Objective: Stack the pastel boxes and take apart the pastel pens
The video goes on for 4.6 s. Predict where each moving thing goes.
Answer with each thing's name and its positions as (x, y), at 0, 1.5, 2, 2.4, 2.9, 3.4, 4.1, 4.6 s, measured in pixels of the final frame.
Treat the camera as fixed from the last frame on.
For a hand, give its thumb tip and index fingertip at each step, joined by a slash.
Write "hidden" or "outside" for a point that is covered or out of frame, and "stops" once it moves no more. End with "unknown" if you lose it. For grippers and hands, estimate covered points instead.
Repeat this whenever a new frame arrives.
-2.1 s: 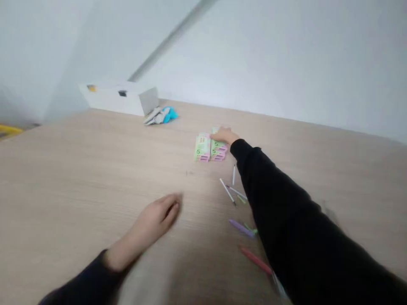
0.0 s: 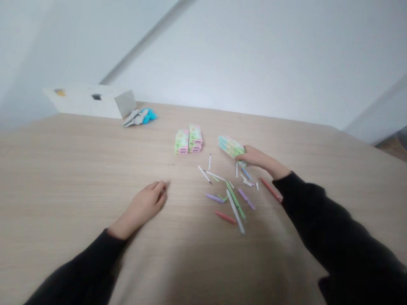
pastel green and pink pen box: (232, 146) (207, 133) (205, 135) (205, 135) (205, 135) (205, 135) (205, 135) (206, 140)
pastel green and pink pen box: (230, 152) (207, 144) stops
left hand: (166, 192)/(166, 194) (184, 160)/(182, 149) (197, 147)/(193, 137) (196, 148)/(191, 137) (197, 147)/(190, 136) (191, 149)/(184, 141) (193, 146)/(182, 136) (199, 150)/(192, 138)
right hand: (236, 158)/(238, 155) (202, 134)/(204, 131) (191, 127)/(189, 125) (186, 132)/(195, 125) (193, 128)/(196, 128) (198, 133)/(189, 121) (193, 122)/(193, 117) (195, 133)/(193, 135)

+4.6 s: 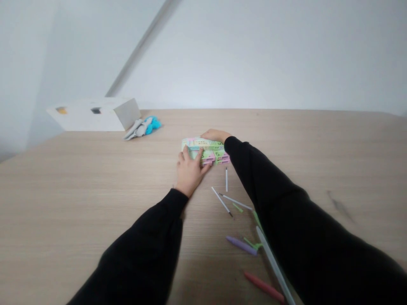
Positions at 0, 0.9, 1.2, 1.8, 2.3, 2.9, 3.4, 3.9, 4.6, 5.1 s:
pastel green and pink pen box: (205, 144) (205, 153) stops
pastel green and pink pen box: (221, 155) (227, 165) stops
pastel green and pink pen box: (223, 160) (229, 172) stops
stack of pastel pen boxes: (189, 152) (192, 163) (190, 170) stops
stack of pastel pen boxes: (209, 158) (212, 168) (209, 171) stops
left hand: (211, 163)/(202, 149) (208, 174)/(203, 160) (194, 172)/(189, 165) (174, 181)/(173, 181) (171, 181)/(170, 183) (150, 178)/(150, 176) (122, 178)/(122, 180) (142, 179)/(139, 181) (226, 234)/(222, 237) (214, 236)/(219, 237)

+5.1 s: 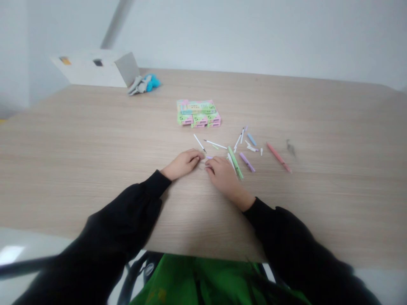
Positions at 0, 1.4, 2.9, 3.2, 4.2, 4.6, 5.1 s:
long pink pen: (279, 157) (279, 157) (279, 157) (279, 157) (279, 157) (279, 157) (281, 143)
left hand: (199, 158)/(203, 161) (189, 182)/(186, 185) (200, 162)/(200, 164) (200, 162)/(200, 162) (206, 177)/(209, 177) (205, 177)/(213, 171) (202, 173)/(209, 169)
right hand: (207, 168)/(205, 167) (207, 165)/(206, 167) (227, 167)/(230, 173) (225, 168)/(229, 175) (208, 175)/(207, 176) (286, 147)/(287, 148) (282, 150)/(279, 152)

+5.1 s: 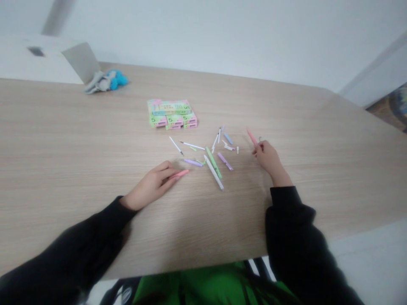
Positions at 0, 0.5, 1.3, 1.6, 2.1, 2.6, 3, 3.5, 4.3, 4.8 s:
pastel green and pink pen box: (170, 108) (170, 108) (170, 108) (170, 108) (170, 108) (165, 106) (177, 76) (208, 100) (202, 116) (202, 116)
long pink pen: (254, 141) (248, 140) (237, 141) (252, 151) (245, 159) stops
short pink pen barrel: (181, 174) (172, 171) (166, 166) stops
left hand: (179, 178)/(187, 172) (175, 173)/(176, 173) (168, 168)/(167, 170) (169, 166)/(168, 167) (169, 166)/(168, 167) (170, 165)/(169, 163) (170, 165)/(169, 162) (166, 165)/(168, 161) stops
right hand: (256, 147)/(253, 149) (246, 145)/(244, 142) (237, 147)/(237, 140) (252, 154)/(250, 150) (231, 137)/(231, 134) (184, 115)/(175, 106) (194, 101)/(194, 80) (210, 112)/(218, 113) unknown

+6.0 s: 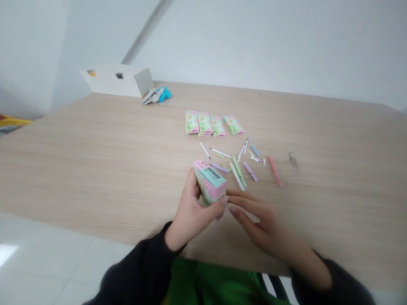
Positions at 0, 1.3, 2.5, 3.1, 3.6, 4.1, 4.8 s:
pastel green and pink pen box: (211, 182) (214, 220) (210, 214) (214, 216) (209, 221) (209, 221) (207, 224)
long pink pen: (275, 171) (275, 171) (272, 169) (274, 173) (230, 189) (257, 206) (221, 221)
left hand: (226, 198)/(214, 172) (224, 226)/(214, 205) (224, 221)/(212, 195) (231, 225)/(217, 194) (230, 225)/(218, 198) (230, 227)/(216, 194) (227, 228)/(214, 193)
right hand: (232, 207)/(220, 196) (222, 218)/(214, 197) (270, 167)/(273, 175) (253, 180)/(242, 189) (212, 226)/(206, 210) (224, 220)/(216, 223) (223, 227)/(217, 223)

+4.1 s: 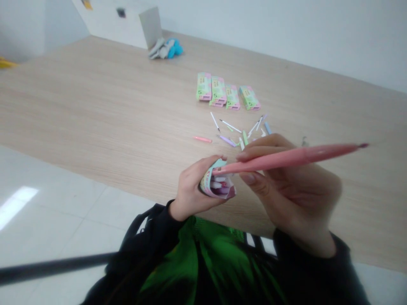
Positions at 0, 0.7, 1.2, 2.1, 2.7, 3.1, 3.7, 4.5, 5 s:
pastel green and pink pen box: (218, 180) (217, 182) (216, 182) (217, 175) (218, 176) (218, 170) (215, 171) (213, 168) (228, 120)
long pink pen: (293, 158) (242, 173) (227, 185) (222, 180) (220, 181) (222, 178) hidden hidden hidden
left hand: (233, 192)/(225, 160) (229, 193)/(224, 158) (233, 196)/(226, 162) (231, 188)/(220, 157) (230, 188)/(216, 149) (233, 184)/(216, 149) (231, 181)/(210, 148) (220, 181)/(211, 151) (225, 125)/(235, 110)
right hand: (238, 178)/(233, 177) (235, 184)/(231, 179) (227, 187)/(225, 198) (234, 181)/(230, 190) (229, 174)/(221, 179) (229, 175)/(212, 158) (226, 175)/(210, 155) (224, 179)/(221, 168) (213, 152)/(234, 105)

